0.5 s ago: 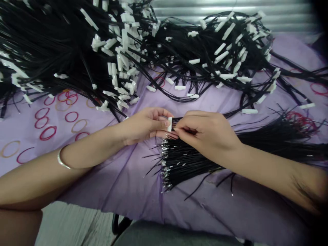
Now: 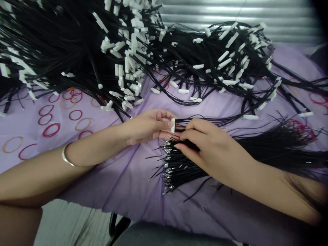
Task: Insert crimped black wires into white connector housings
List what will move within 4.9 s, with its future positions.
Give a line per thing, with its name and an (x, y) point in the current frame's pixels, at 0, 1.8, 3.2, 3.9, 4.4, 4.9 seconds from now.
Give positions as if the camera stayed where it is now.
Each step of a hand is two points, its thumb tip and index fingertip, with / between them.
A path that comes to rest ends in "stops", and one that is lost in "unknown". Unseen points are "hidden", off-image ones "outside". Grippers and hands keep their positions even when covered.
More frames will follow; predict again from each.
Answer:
white connector with black wires: (173, 125) (175, 93) hidden (175, 100) (184, 105) (185, 113)
crimped black wire: hidden hidden hidden hidden (233, 179) (242, 178)
left hand: (173, 126)/(176, 121) (178, 93)/(179, 87) (235, 128)/(226, 83) (187, 93)/(179, 103) (186, 108)/(182, 108) (188, 118)/(185, 116)
right hand: (181, 143)/(181, 141) (227, 146)/(257, 73) unknown

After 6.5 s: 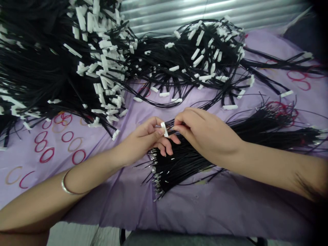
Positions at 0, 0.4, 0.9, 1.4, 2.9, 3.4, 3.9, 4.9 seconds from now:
crimped black wire: hidden hidden hidden hidden hidden hidden (250, 166) (172, 124)
left hand: (170, 129)/(166, 130) (170, 130)/(166, 130) (171, 130)/(167, 131) (163, 125)/(162, 126) (164, 125)/(163, 124) (164, 126)/(163, 125) (164, 127)/(163, 126) (165, 129)/(168, 130)
right hand: (177, 125)/(178, 129) (178, 126)/(179, 129) (173, 126)/(174, 129) (199, 132)/(197, 139) unknown

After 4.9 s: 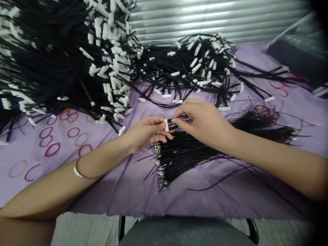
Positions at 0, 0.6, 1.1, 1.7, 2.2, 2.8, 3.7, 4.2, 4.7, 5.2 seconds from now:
crimped black wire: hidden hidden hidden hidden hidden hidden hidden (179, 139) (176, 127) (175, 128)
left hand: (167, 126)/(171, 126) (166, 126)/(170, 125) (166, 126)/(168, 124) (168, 126)/(170, 125) (163, 121)/(164, 121) (167, 126)/(171, 125) (169, 126)/(172, 129) (168, 127)/(170, 128) (169, 127)/(172, 129) (170, 128)/(173, 130)
right hand: (175, 116)/(174, 118) (175, 120)/(176, 121) (175, 120)/(177, 122) (173, 121)/(173, 124) (171, 152)/(175, 151) (179, 122)/(178, 126) (184, 151)/(187, 149) (185, 138)/(187, 146) (178, 127)/(180, 131) (178, 125)/(178, 130)

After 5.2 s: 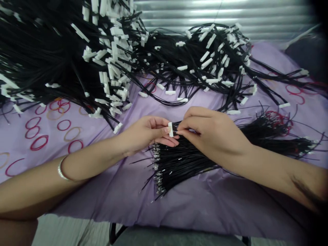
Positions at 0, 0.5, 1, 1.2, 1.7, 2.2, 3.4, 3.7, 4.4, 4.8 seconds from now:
white connector with black wires: (171, 129) (170, 128) (170, 129) (164, 107) (140, 86) (146, 99) (164, 128) stops
left hand: (172, 130)/(176, 132) (172, 129)/(174, 131) (178, 128)/(175, 132) (170, 107)/(168, 113) (151, 87)/(149, 91) (152, 101)/(148, 103) (167, 126)/(170, 131) (167, 128)/(171, 130) stops
right hand: (181, 128)/(181, 132) (186, 127)/(185, 132) (179, 128)/(180, 132) (199, 130)/(197, 98) outside (196, 124)/(190, 120) (180, 127)/(177, 131) (180, 131)/(174, 135) (179, 130)/(177, 136) (180, 132)/(178, 136)

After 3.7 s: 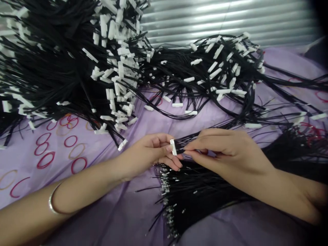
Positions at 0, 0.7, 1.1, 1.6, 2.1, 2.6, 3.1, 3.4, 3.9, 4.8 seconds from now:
white connector with black wires: (174, 147) (174, 147) (174, 147) (174, 147) (173, 145) (173, 146) (162, 122) (163, 124) (174, 144) (175, 148)
crimped black wire: hidden hidden hidden hidden hidden hidden hidden (194, 155) (177, 175) (200, 146)
left hand: (176, 147)/(180, 150) (177, 148)/(179, 150) (177, 148)/(179, 151) (180, 148)/(180, 149) (178, 146)/(179, 149) (176, 147)/(179, 149) (167, 125)/(172, 115) (168, 127)/(172, 124) (181, 145)/(181, 147) (182, 149)/(186, 151)

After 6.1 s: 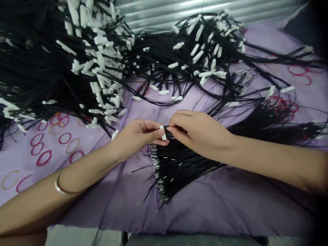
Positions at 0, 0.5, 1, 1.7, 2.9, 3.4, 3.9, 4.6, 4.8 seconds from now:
white connector with black wires: (163, 133) (151, 118) (157, 125) (162, 133) (159, 125) (159, 128) (161, 130) stops
crimped black wire: hidden hidden (172, 133) (174, 125) hidden hidden hidden hidden hidden
crimped black wire: hidden hidden hidden hidden (191, 126) (180, 121) (178, 124) (176, 123) (171, 128)
left hand: (169, 132)/(168, 136) (156, 116)/(155, 117) (161, 123)/(163, 126) (166, 131)/(171, 133) (161, 123)/(161, 126) (162, 127)/(163, 127) (163, 128)/(167, 128) (163, 129)/(169, 128) (165, 129)/(170, 132)
right hand: (172, 127)/(174, 129) (169, 142)/(169, 143) (175, 133)/(175, 136) (177, 126)/(176, 129) (195, 128)/(199, 134) (184, 122)/(185, 126) (181, 124)/(182, 128) (180, 124)/(180, 127) (174, 129)/(175, 131)

